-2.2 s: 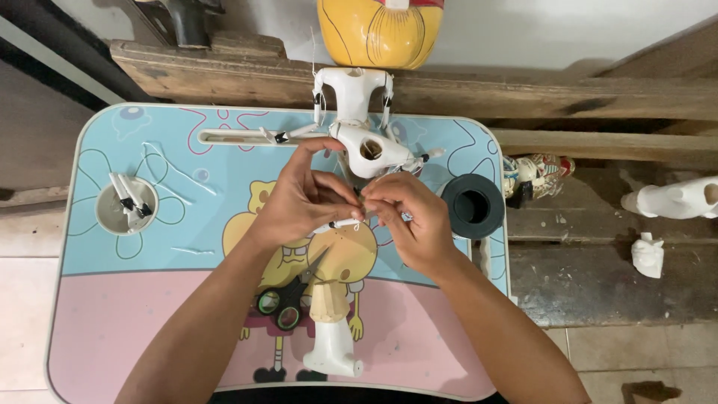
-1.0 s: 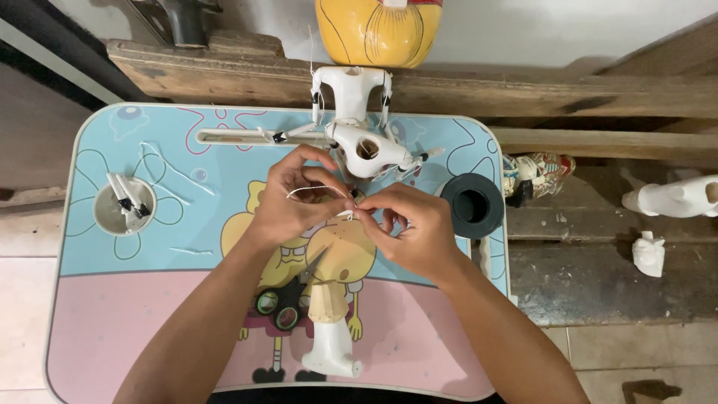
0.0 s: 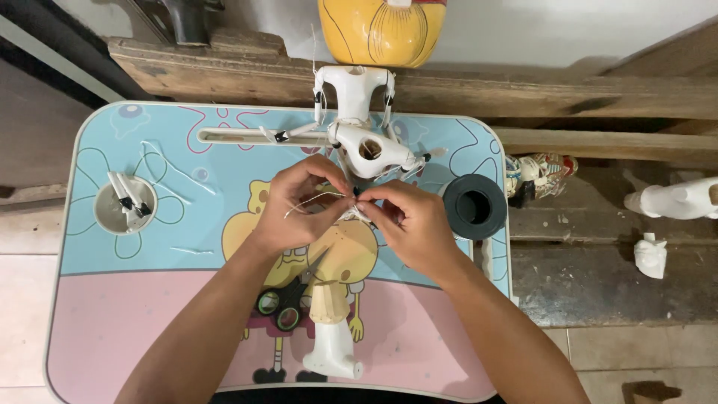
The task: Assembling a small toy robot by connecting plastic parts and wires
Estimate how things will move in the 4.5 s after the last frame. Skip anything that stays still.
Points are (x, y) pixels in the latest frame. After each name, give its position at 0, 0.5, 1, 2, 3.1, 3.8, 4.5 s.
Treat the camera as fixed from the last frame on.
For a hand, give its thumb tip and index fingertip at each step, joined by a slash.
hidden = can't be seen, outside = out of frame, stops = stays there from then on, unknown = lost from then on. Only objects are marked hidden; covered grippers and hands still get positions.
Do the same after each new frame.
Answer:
white jointed toy arm with black joints and string: (353, 212) (355, 208) (358, 205) (359, 208) (357, 210) (358, 207) (355, 196)
left hand: (355, 202)/(343, 189) (358, 197)/(341, 188) (358, 193)/(346, 182) (358, 197)/(338, 199) (361, 201)/(337, 205) (363, 198)/(338, 199) (351, 187)/(334, 189)
right hand: (366, 200)/(362, 198) (369, 198)/(369, 196) (371, 198)/(371, 196) (373, 200)/(363, 195) (376, 206)/(375, 192) (377, 197)/(368, 191) (390, 188)/(381, 187)

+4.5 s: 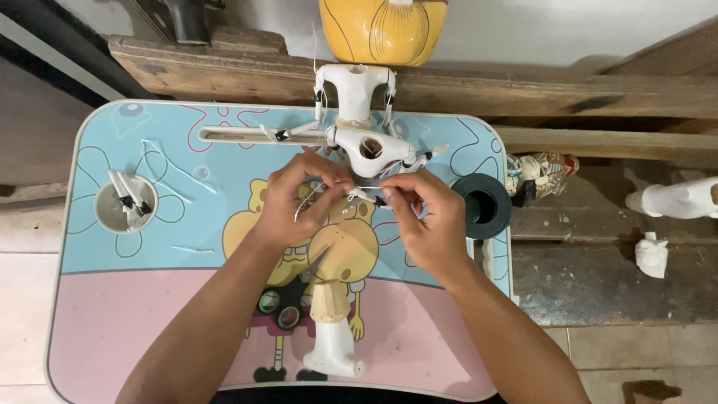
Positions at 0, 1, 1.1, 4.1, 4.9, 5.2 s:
white jointed toy arm with black joints and string: (356, 194) (352, 192) (351, 193) (336, 243) stops
left hand: (352, 186)/(335, 187) (338, 178)/(315, 186) (340, 179)/(315, 185) unknown
right hand: (391, 187)/(382, 185) (392, 194)/(382, 196) (393, 194)/(383, 197) (348, 222)/(344, 222) (336, 245)/(338, 229) (346, 270)/(331, 237)

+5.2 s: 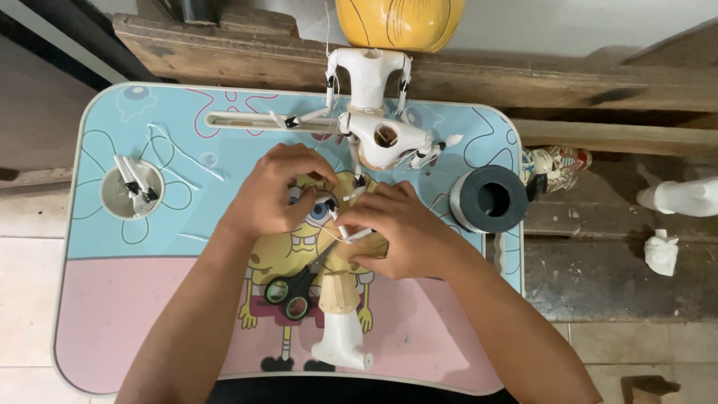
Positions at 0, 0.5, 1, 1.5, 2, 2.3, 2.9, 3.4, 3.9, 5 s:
white jointed toy arm with black joints and string: (343, 233) (345, 235) (346, 235) (341, 216) (339, 199) (339, 197) (330, 191) (327, 192) (327, 191) (313, 178)
left hand: (314, 198)/(334, 189) (299, 201)/(334, 187) (327, 217)/(341, 197) (333, 215)/(339, 195) (341, 211)/(341, 193) (347, 212)/(338, 191) (341, 199)/(340, 187) (336, 198)/(339, 189) (336, 199)/(339, 188) (325, 180)/(325, 172)
right hand: (355, 261)/(341, 227) (367, 241)/(346, 227) (385, 237)/(350, 214) (373, 220)/(349, 194) (372, 199)/(374, 168) (374, 196)/(377, 167) (367, 205)/(371, 179) (393, 195)/(388, 184) (415, 221)/(414, 217) (371, 192)/(362, 188)

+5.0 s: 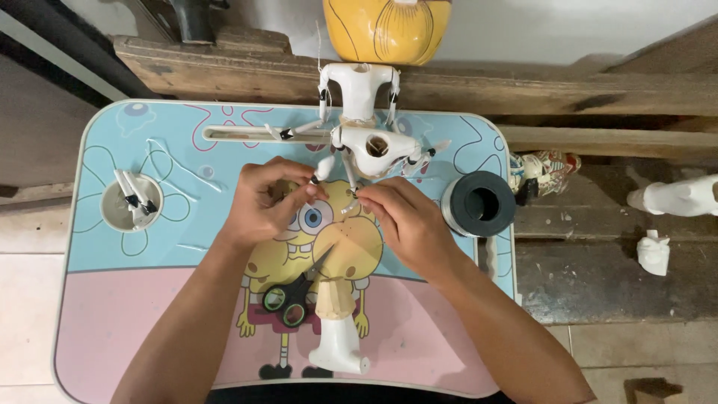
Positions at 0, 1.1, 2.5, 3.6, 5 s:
white jointed toy arm with black joints and string: (309, 185) (325, 205) (342, 224) (328, 226) (328, 226)
left hand: (320, 188)/(319, 180) (331, 202)/(318, 190) (343, 215)/(350, 183) (339, 209)/(343, 189) (342, 201)/(337, 198)

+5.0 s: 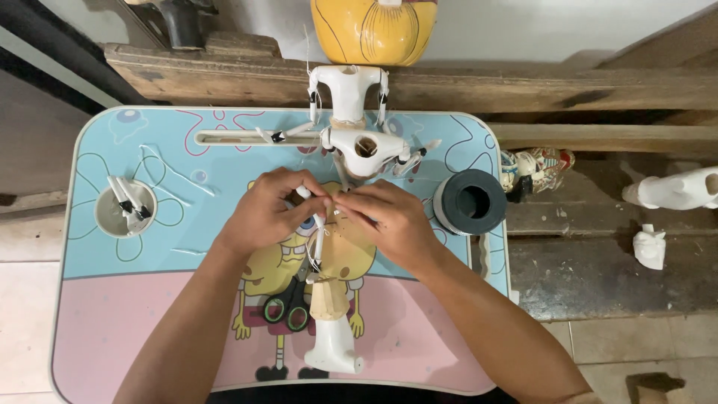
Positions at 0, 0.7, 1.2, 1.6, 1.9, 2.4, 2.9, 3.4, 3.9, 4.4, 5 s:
white jointed toy arm with black joints and string: (320, 228) (317, 229) (315, 228) (315, 229) (315, 229) (315, 230) (310, 232) (310, 232) (304, 233) (316, 231) (337, 239)
left hand: (333, 203)/(327, 200) (334, 205)/(336, 193) (327, 196)/(330, 197) (326, 201)/(325, 202) (327, 201)/(326, 202) (330, 202)/(326, 207) (329, 202)/(328, 204) (328, 201)/(331, 202) (329, 204)/(332, 202) (313, 202)/(341, 183) (335, 211)/(339, 195)

